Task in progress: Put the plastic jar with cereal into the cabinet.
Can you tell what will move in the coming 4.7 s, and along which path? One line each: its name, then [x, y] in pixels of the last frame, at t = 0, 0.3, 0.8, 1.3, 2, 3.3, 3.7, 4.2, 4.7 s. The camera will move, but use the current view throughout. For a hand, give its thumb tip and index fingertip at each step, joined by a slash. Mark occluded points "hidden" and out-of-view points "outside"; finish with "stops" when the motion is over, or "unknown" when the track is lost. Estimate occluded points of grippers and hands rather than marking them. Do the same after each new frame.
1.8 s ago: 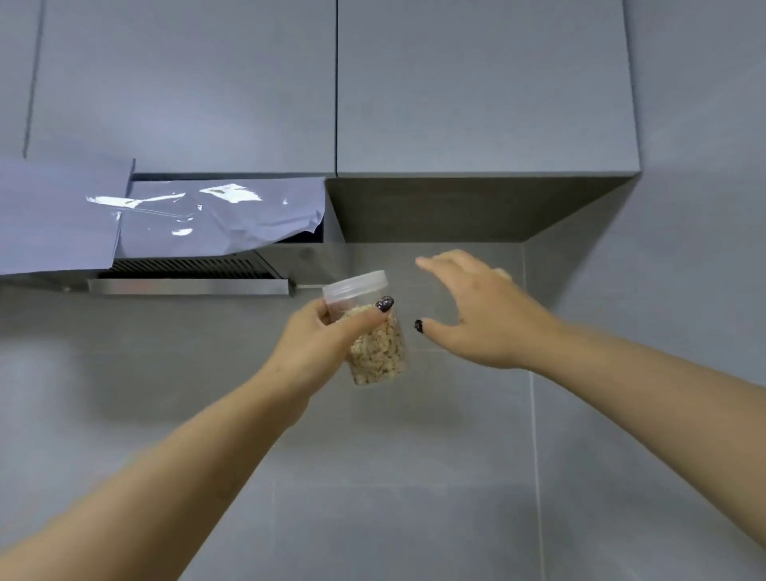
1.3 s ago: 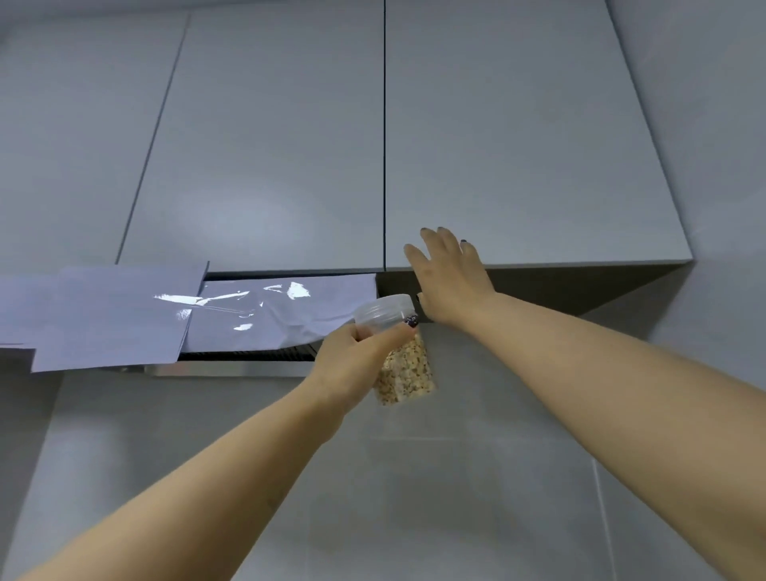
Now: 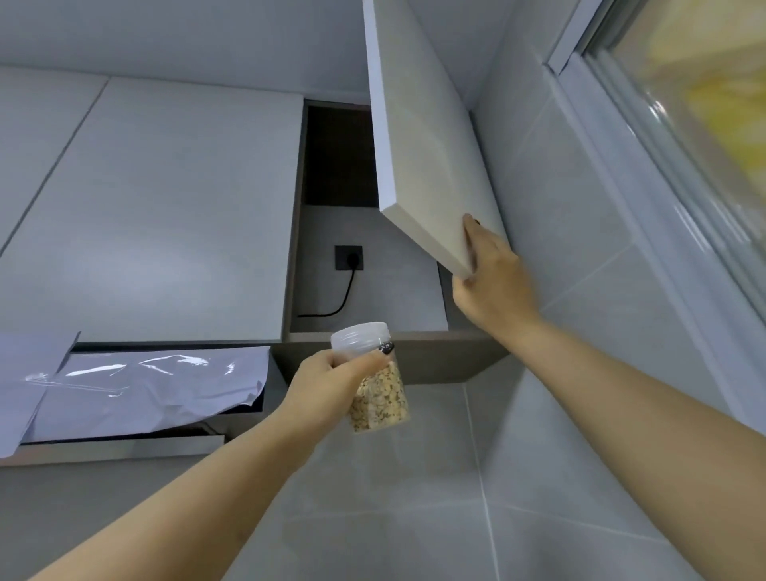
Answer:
grey cabinet door: [429, 132] [513, 143] [618, 160] [535, 384] stops
clear plastic cereal jar: [371, 376] [427, 379] [436, 383] [432, 384] [350, 345] [322, 313] [326, 330] stops
left hand: [382, 353]/[375, 363] [436, 360]/[432, 369] [460, 367]/[440, 366] [453, 363]/[435, 366] [370, 322]/[338, 318] [291, 378]/[280, 356] [327, 526]/[335, 504] outside unknown
right hand: [459, 268]/[470, 213] [523, 260]/[526, 251] [585, 284]/[588, 289] [580, 325]/[576, 315] [357, 355]/[374, 316] [323, 311]/[343, 300] [358, 434]/[351, 432] outside outside

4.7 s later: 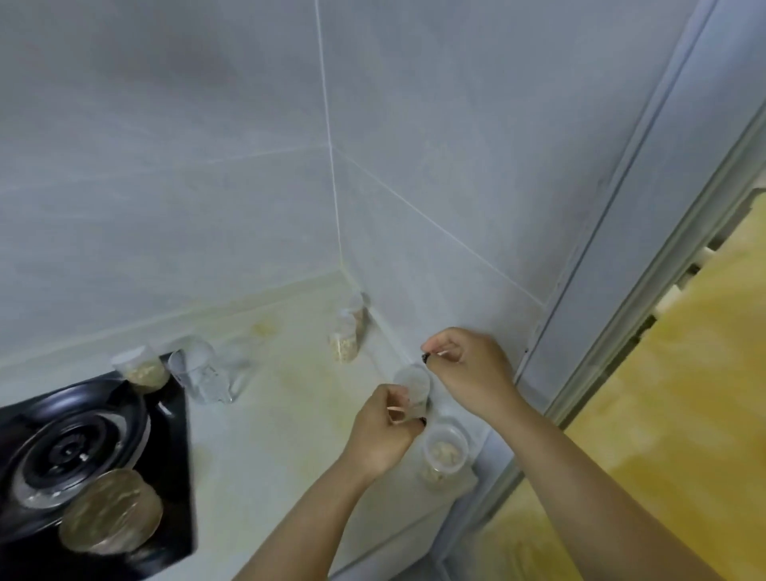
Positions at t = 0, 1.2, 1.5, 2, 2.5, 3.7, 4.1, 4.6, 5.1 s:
clear plastic cereal jar: [444, 454] [324, 299] [246, 258] hidden hidden hidden hidden hidden hidden
left hand: [423, 425]/[412, 398] [322, 292]/[316, 266] [283, 267]/[285, 237] outside unknown
right hand: [429, 355]/[421, 350] [309, 357]/[325, 258] [274, 320]/[257, 242] outside unknown

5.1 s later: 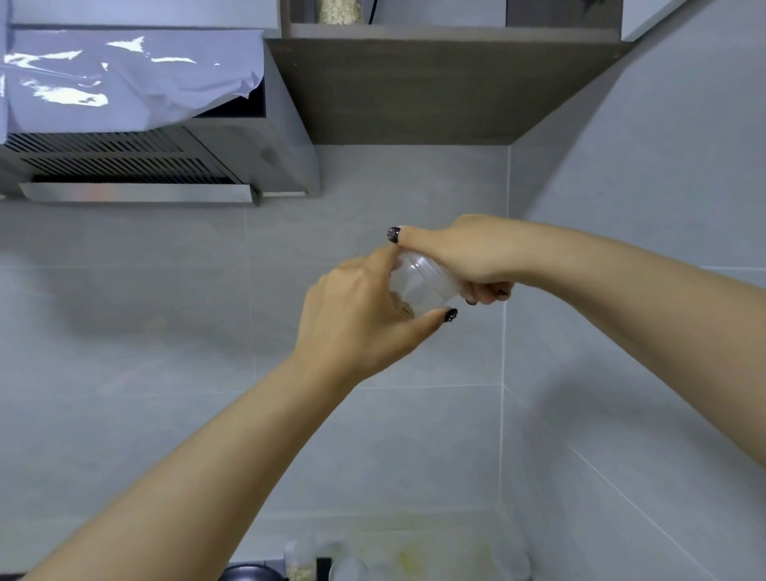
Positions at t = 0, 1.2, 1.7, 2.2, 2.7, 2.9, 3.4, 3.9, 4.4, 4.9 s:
clear plastic cereal jar: [413, 294] [396, 245] [413, 177] [407, 31] outside outside outside outside outside outside
left hand: [451, 305]/[408, 246] [444, 252]/[405, 228] [457, 198]/[416, 159] [456, 32]/[418, 25] outside outside outside outside [353, 77]/[336, 25] [340, 90]/[334, 29]
right hand: [388, 232]/[430, 309] [369, 181]/[397, 209] [399, 61]/[421, 163] outside outside outside outside outside [376, 21]/[403, 9] [387, 16]/[399, 10]

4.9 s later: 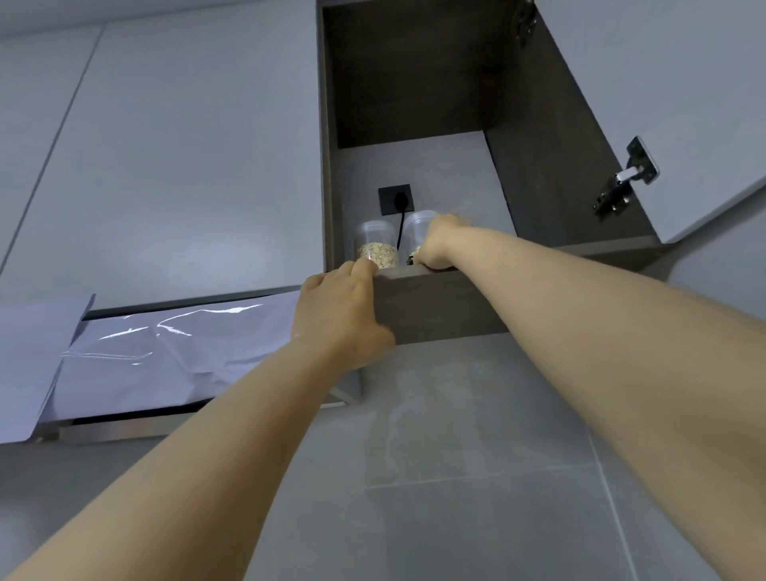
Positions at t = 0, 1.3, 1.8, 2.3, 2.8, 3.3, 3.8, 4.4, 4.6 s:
clear plastic cereal jar: hidden hidden hidden hidden hidden outside [699, 467] [518, 179] [494, 181]

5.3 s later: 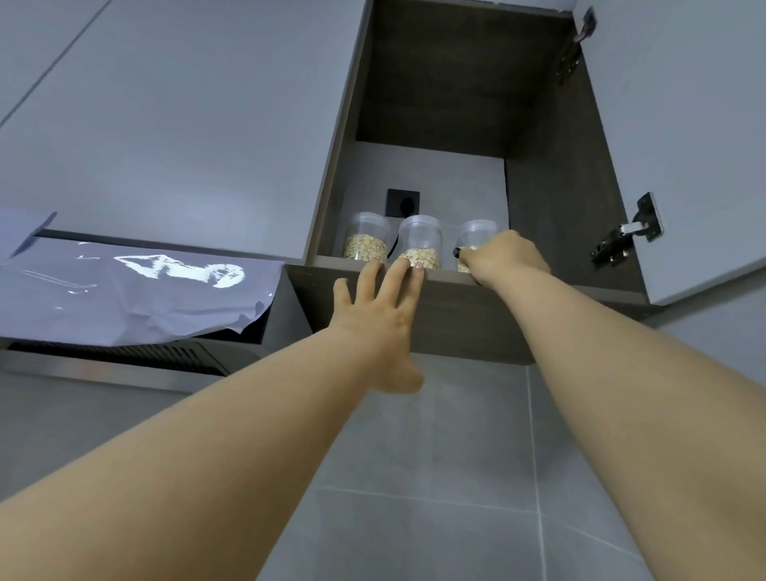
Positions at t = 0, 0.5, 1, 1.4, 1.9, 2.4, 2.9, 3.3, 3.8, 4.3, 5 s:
clear plastic cereal jar: outside outside outside outside outside outside outside hidden hidden outside [636, 507]
clear plastic cereal jar: outside outside outside outside outside outside outside outside outside outside [488, 488]
left hand: [414, 366]/[421, 258] [413, 342]/[418, 268] [451, 550]/[460, 553] outside outside unknown
right hand: [462, 246]/[495, 250] [505, 267]/[495, 263] [534, 553]/[523, 554] outside outside outside unknown

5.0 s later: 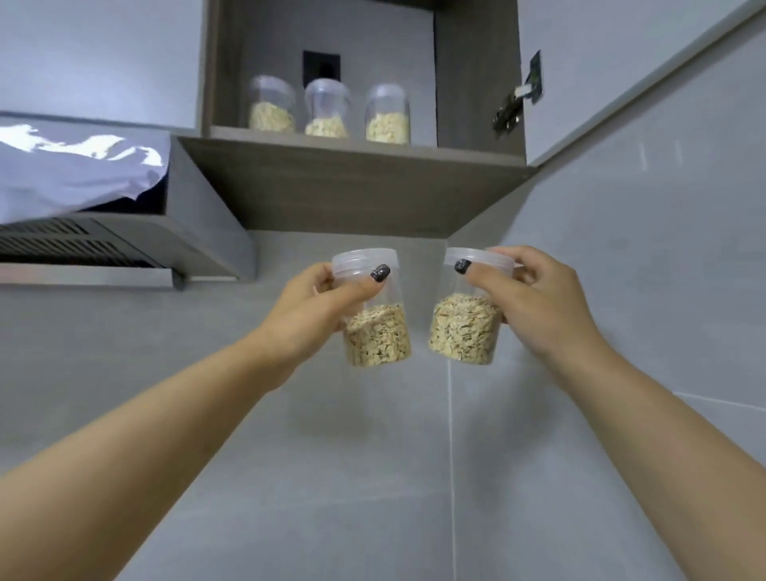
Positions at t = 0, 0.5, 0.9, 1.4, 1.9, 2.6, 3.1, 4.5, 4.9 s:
clear plastic cereal jar: [470, 307] [461, 121] [449, 106] [428, 129] [421, 129] hidden hidden hidden hidden
clear plastic cereal jar: [371, 308] [363, 184] [350, 177] [340, 195] [334, 200] [435, 94] [443, 119] hidden hidden
left hand: [392, 279]/[374, 278] [390, 141]/[360, 146] [367, 135]/[345, 144] [360, 154]/[339, 161] [348, 160]/[332, 176] [376, 124]/[366, 122] [351, 217]/[341, 128] outside outside
right hand: [464, 270]/[473, 259] [437, 78]/[463, 73] [430, 81]/[477, 51] [414, 124]/[441, 133] [443, 95]/[435, 87] [436, 88]/[455, 72] [433, 129]/[470, 107] outside outside

